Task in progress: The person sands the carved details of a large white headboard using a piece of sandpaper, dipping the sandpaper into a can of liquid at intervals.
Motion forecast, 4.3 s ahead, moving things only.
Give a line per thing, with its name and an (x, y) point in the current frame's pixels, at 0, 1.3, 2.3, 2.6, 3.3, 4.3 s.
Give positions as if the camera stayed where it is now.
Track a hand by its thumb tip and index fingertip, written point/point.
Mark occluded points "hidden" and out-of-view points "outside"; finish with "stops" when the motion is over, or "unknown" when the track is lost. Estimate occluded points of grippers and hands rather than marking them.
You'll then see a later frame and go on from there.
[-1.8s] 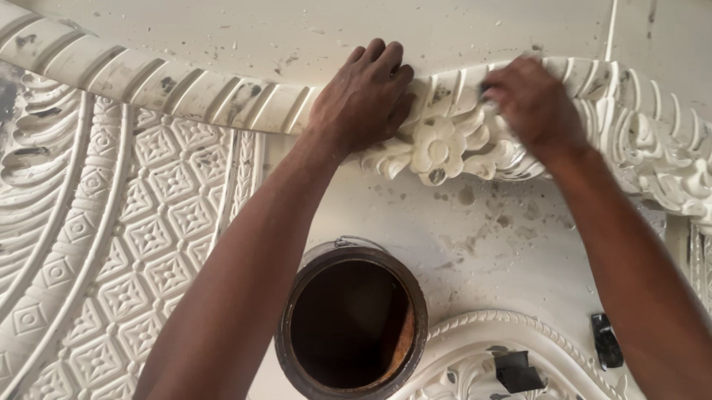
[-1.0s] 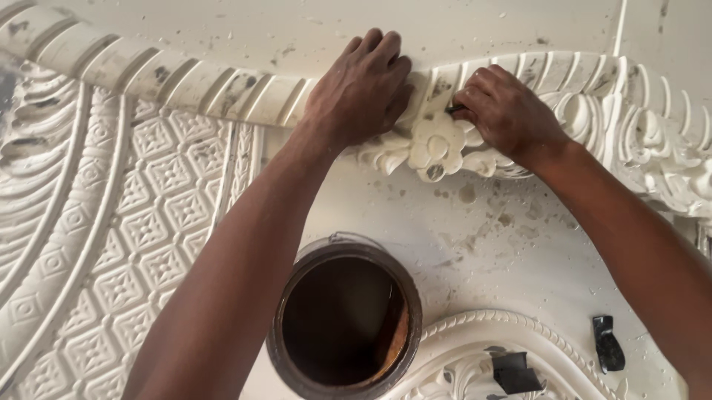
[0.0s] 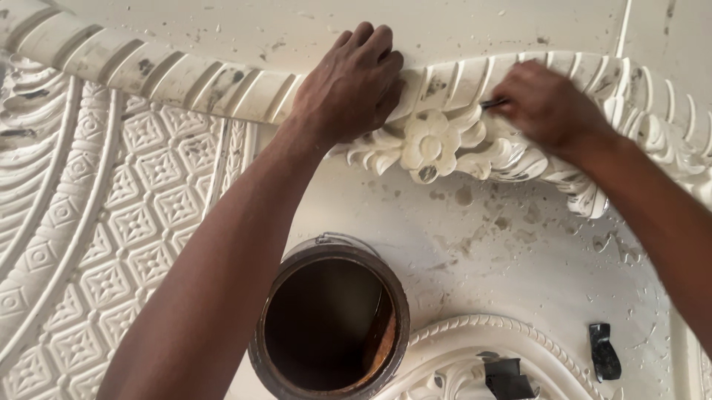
small folded black sandpaper piece: (493, 103) (414, 289) (460, 156) (438, 175) (434, 155) (458, 147)
right hand: (495, 103)/(504, 97) (430, 304)/(400, 287) (458, 182)/(449, 151) (439, 208)/(444, 164) (436, 191)/(432, 155) (470, 166)/(449, 153)

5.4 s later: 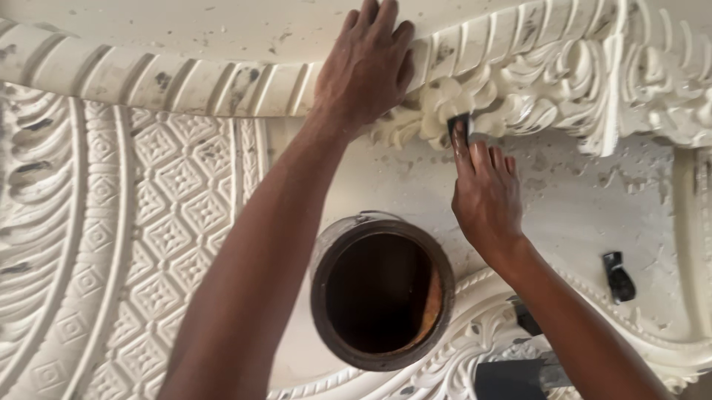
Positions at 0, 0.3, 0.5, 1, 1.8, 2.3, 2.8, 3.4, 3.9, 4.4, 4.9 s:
small folded black sandpaper piece: (458, 128) (440, 122) (454, 134) (422, 124) (442, 132) (426, 128) (423, 129) (446, 131) (438, 106) (458, 106) (440, 115)
right hand: (468, 168)/(459, 123) (451, 157)/(444, 119) (459, 163)/(451, 131) (438, 162)/(425, 133) (453, 160)/(439, 133) (448, 157)/(434, 128) (453, 161)/(433, 134) (444, 170)/(422, 136) (435, 158)/(424, 119) (464, 147)/(470, 105) (438, 152)/(436, 107)

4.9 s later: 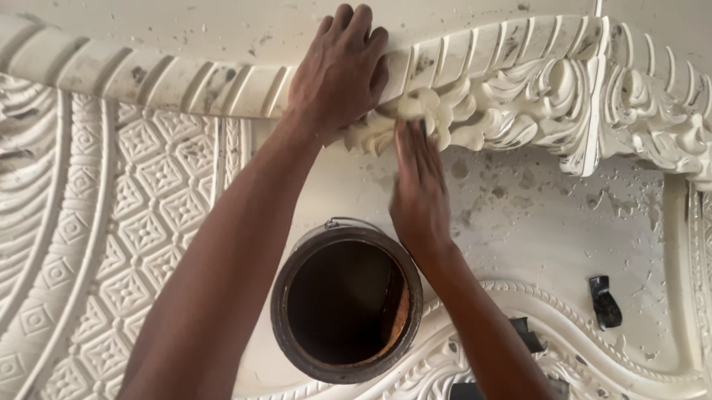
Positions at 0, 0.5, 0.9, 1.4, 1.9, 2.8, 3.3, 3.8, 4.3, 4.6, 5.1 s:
small folded black sandpaper piece: (417, 128) (412, 117) (431, 99) hidden hidden (404, 108) (436, 78) (400, 99) (386, 115) (370, 108) (376, 102)
left hand: (382, 61)/(373, 48) (381, 64)/(372, 49) (383, 63)/(376, 43) (383, 56)/(388, 54) (289, 97)/(312, 73) (300, 96)/(309, 66) (300, 94)/(308, 67) (301, 96)/(309, 67) (297, 89)/(308, 61) (298, 91)/(307, 60) (304, 94)/(312, 63)
right hand: (414, 164)/(413, 119) (409, 153)/(407, 113) (426, 135)/(431, 92) (341, 295)/(316, 281) (355, 390)/(310, 348) (403, 145)/(403, 102) (433, 108)/(433, 78) (407, 129)/(406, 93) (383, 147)/(388, 106) (367, 120)/(375, 92) (371, 124)/(374, 106)

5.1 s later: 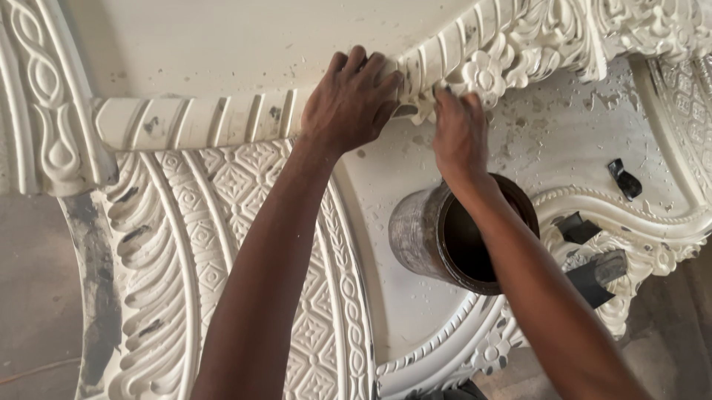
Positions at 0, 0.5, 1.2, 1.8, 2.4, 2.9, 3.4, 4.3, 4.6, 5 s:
small folded black sandpaper piece: (442, 92) (424, 101) (464, 114) (449, 106) (460, 120) (489, 107) (457, 114) (431, 114) (441, 119) (423, 120)
right hand: (443, 109)/(440, 95) (427, 110)/(427, 95) (471, 114)/(459, 92) (453, 128)/(463, 96) (473, 128)/(468, 102) (481, 123)/(474, 100) (462, 122)/(459, 103) (429, 134)/(441, 103) (446, 135)/(454, 104) (408, 148)/(429, 108)

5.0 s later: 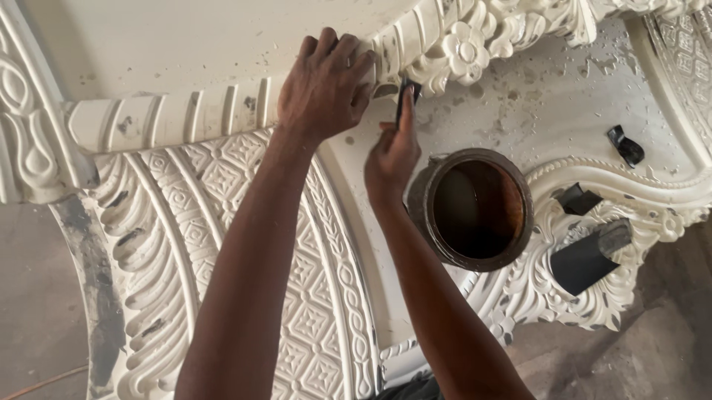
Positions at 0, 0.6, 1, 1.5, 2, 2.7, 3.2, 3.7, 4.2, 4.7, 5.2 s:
small folded black sandpaper piece: (407, 98) (407, 90) (413, 107) (394, 87) (386, 94) (368, 99) (388, 113) (404, 117) (387, 97) (401, 83) (381, 94)
left hand: (367, 89)/(366, 59) (365, 88)/(367, 57) (357, 69)/(359, 51) (352, 61)/(350, 47) (351, 63)/(348, 55) (351, 64)/(347, 58) (352, 62)/(347, 60) (347, 69)/(343, 64) (351, 67)/(345, 49) (349, 75)/(343, 49) (347, 74)/(342, 48)
right hand: (395, 128)/(412, 85) (406, 112)/(415, 86) (407, 125)/(418, 98) (375, 110)/(395, 76) (329, 113)/(390, 89) (335, 123)/(380, 93) (377, 132)/(386, 104) (387, 141)/(399, 109) (355, 116)/(403, 92) (349, 107)/(409, 79) (323, 111)/(387, 87)

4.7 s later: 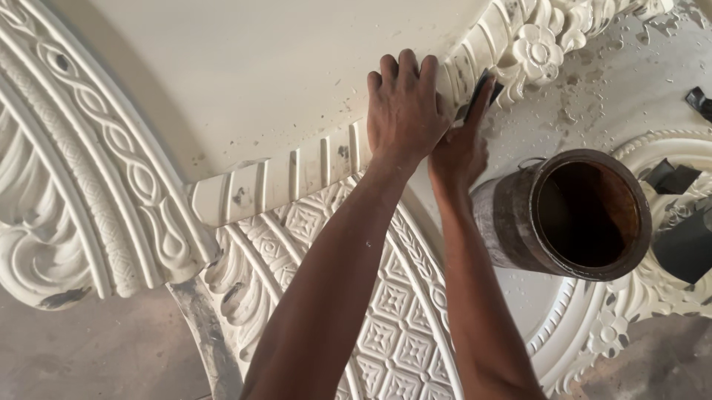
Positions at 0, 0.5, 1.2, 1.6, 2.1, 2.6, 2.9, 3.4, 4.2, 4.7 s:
small folded black sandpaper piece: (482, 96) (468, 110) (460, 109) (448, 130) (453, 110) (467, 101) (479, 113) hidden hidden (469, 135)
right hand: (426, 127)/(491, 90) (406, 135)/(476, 103) (414, 131)/(468, 100) (437, 160)/(450, 130) (449, 128)/(474, 98) (485, 98)/(487, 82) (484, 123)/(476, 109) (497, 103)/(482, 96) (473, 123)/(458, 109) (463, 154)/(473, 124)

